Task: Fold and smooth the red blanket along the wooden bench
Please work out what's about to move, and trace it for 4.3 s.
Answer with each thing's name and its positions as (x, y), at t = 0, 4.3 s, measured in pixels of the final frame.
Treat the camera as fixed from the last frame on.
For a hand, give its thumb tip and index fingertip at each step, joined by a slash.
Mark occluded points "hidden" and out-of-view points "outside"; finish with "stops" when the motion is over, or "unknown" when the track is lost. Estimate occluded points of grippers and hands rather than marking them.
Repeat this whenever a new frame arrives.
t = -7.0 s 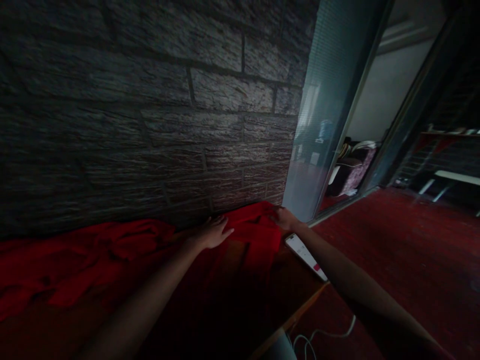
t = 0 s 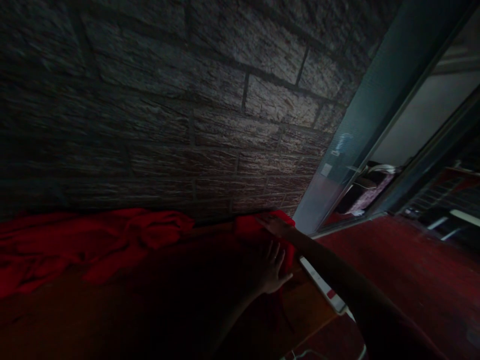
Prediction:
left hand: (292, 277)/(284, 250) (260, 222)/(263, 222)
right hand: (267, 225)/(255, 219) (274, 225)/(269, 216)

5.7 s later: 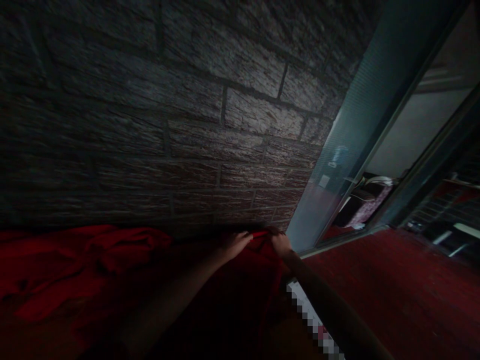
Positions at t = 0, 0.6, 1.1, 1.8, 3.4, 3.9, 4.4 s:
red fringed blanket: (257, 258) (257, 259) (254, 258) (250, 259) (201, 294) (205, 287) (208, 289)
left hand: (248, 241)/(253, 240) (239, 245)/(251, 239) (232, 247)/(239, 240) (225, 251)/(228, 239) (134, 344)/(153, 304) (131, 343)/(147, 299) (176, 296)/(185, 264)

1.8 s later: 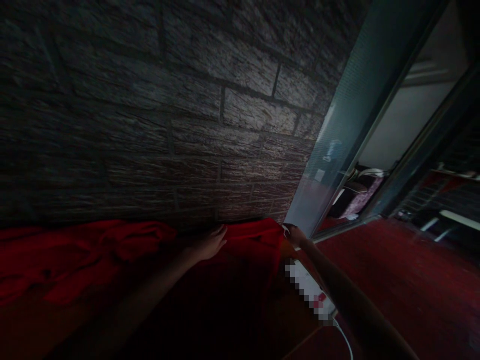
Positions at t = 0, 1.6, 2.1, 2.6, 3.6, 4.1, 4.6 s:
red fringed blanket: (251, 248) (208, 278) (212, 273) (214, 274) (198, 288) (201, 296) (200, 291)
left hand: (228, 242)/(230, 231) (153, 320)/(165, 288) (149, 320)/(160, 284) (186, 280)/(192, 253) (149, 324)/(165, 292) (156, 322)/(174, 297) (155, 323)/(175, 301)

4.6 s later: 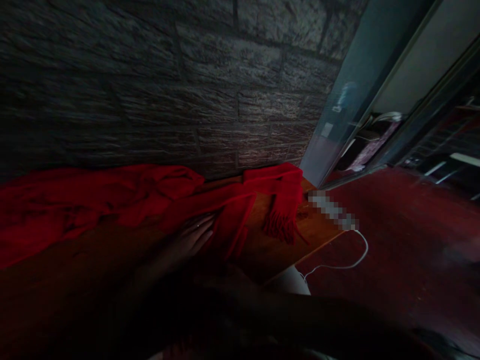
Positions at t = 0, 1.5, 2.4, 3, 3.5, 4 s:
left hand: (209, 234)/(218, 222) (227, 232)/(227, 231) (227, 231)/(226, 230) (227, 231)/(226, 229) (207, 267)/(208, 275) (202, 245)/(205, 265)
right hand: (196, 280)/(192, 272) (234, 194)/(232, 192) (226, 225)/(228, 226) (227, 236)/(222, 231) (225, 232)/(226, 228) (225, 232)/(233, 225)

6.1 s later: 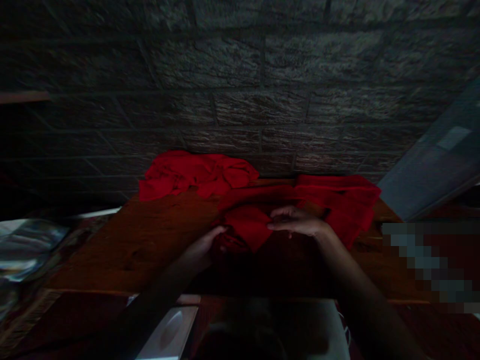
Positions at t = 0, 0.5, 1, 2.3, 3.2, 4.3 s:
right hand: (269, 230)/(273, 228) (271, 247)/(280, 246) (265, 238)/(268, 247) (297, 200)/(297, 192) (279, 218)/(283, 224) (289, 241)/(285, 233)

